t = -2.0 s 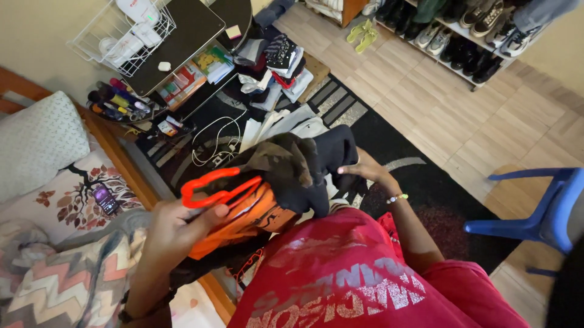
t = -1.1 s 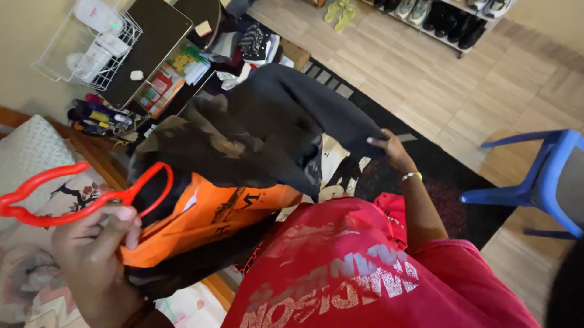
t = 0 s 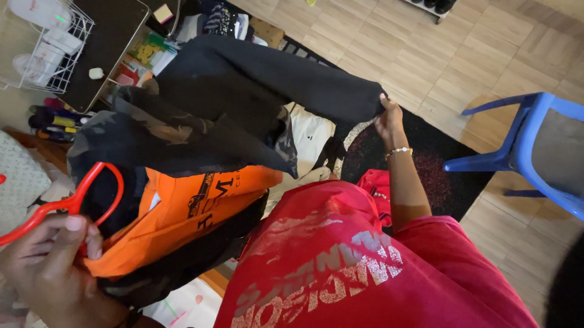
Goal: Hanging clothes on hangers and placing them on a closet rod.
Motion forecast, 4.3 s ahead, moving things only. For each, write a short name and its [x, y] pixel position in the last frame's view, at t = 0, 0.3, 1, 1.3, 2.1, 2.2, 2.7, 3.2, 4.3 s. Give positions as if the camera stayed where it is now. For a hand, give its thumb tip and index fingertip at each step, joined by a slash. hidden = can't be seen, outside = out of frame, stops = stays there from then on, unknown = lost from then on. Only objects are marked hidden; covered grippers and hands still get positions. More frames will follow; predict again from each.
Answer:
camouflage jacket and orange top on red hanger: [192, 166] [191, 165] [204, 161] [206, 159] [204, 160] [206, 160] [208, 159] [209, 161] [209, 169]
left hand: [80, 220]/[85, 225] [85, 222]/[87, 227] [100, 203]/[104, 209] [103, 199]/[110, 208] [102, 201]/[109, 211] [104, 200]/[111, 211] [107, 200]/[114, 208] [111, 196]/[119, 206] [115, 199]/[126, 213]
right hand: [382, 94]/[377, 92] [374, 98]/[373, 96] [373, 96]/[376, 99] [389, 92]/[388, 96] [391, 91]/[395, 88] [391, 93]/[397, 89] [390, 95]/[397, 90] [375, 97]/[389, 86] [390, 97]/[384, 102]

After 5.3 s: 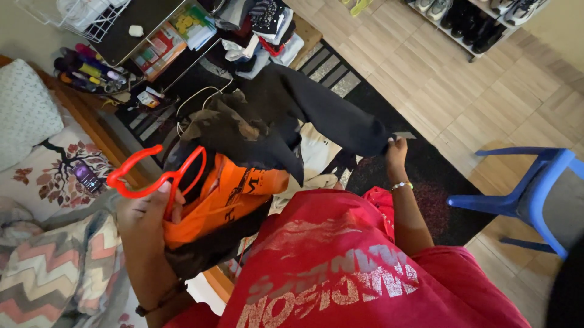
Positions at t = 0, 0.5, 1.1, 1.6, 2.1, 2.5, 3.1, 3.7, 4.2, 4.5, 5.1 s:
camouflage jacket and orange top on red hanger: [233, 169] [235, 169] [235, 168] [236, 169] [247, 166] [252, 149] [244, 87] outside outside outside outside
left hand: [163, 182]/[177, 195] [163, 185]/[178, 199] [166, 183]/[179, 197] [169, 177]/[181, 189] [184, 172]/[195, 187] [186, 156]/[199, 174] [148, 77]/[167, 93] outside outside outside outside
right hand: [389, 137]/[390, 137] [393, 133]/[391, 135] [380, 142]/[383, 144] [393, 135]/[385, 149] [381, 155]/[380, 153] [380, 147]/[377, 147] [421, 134]/[410, 136] [427, 77]/[417, 78] outside outside outside

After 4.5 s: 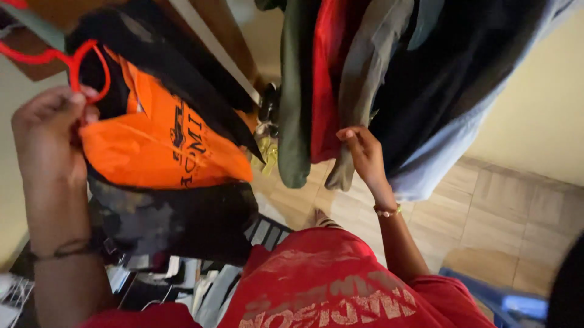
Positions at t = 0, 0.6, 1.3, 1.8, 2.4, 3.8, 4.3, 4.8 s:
camouflage jacket and orange top on red hanger: [164, 141] [188, 26] [266, 0] [255, 8] hidden outside [286, 20] [268, 6]
dark green sweatshirt: [295, 96] [295, 96] [295, 96] [307, 7] [339, 26] outside stops
red jacket: [328, 82] [328, 82] [328, 82] [328, 82] [385, 45] outside stops
left hand: [79, 99]/[81, 94] outside outside outside unknown
right hand: [348, 133]/[341, 134] [327, 81]/[321, 82] [288, 14]/outside [273, 2]/outside outside outside outside [288, 32]/[296, 17]

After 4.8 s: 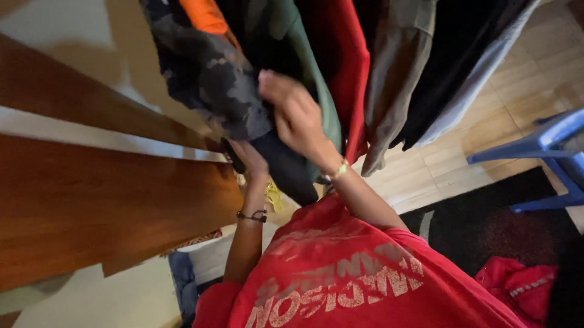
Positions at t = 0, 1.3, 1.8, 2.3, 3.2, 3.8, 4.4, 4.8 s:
camouflage jacket and orange top on red hanger: [224, 82] [192, 140] stops
dark green sweatshirt: [306, 64] [306, 64] [306, 64] [306, 64] [306, 64] [306, 64] [259, 93] [263, 81]
red jacket: [351, 64] [351, 64] [351, 64] [351, 64] [281, 87] [292, 85] [290, 66] [290, 66]
grey-khaki jacket: [399, 73] [317, 66] [330, 68] [360, 56] [377, 32] [391, 38] [464, 3] [464, 3]
left hand: [238, 132]/[226, 118] [237, 19]/[228, 15] outside unknown
right hand: [282, 93]/[281, 73] [313, 68]/[331, 18] [331, 70]/[340, 17] [335, 62]/[345, 12] [320, 63]/[342, 5] [322, 59]/[342, 5] [339, 71]/[356, 41] [337, 83]/[333, 73]

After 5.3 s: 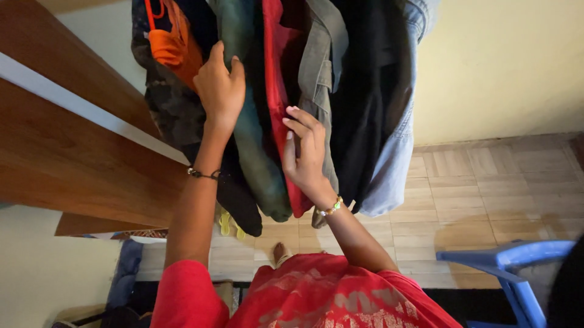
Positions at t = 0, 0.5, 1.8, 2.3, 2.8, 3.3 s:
camouflage jacket and orange top on red hanger: [178, 105] [183, 106] [142, 117] [175, 135] [245, 121] [256, 123]
dark green sweatshirt: [251, 109] [243, 113] [243, 113] [231, 96] [305, 117] [315, 122]
left hand: [234, 54]/[221, 41] [129, 21]/[126, 19] [101, 85]/[91, 63] [224, 196]/[183, 181] [289, 232]/[283, 217] [293, 251]/[287, 231]
right hand: [293, 132]/[288, 121] [278, 142]/[273, 132] [177, 170]/[187, 142] [246, 176]/[260, 156] [315, 228]/[327, 213] [319, 248]/[325, 234]

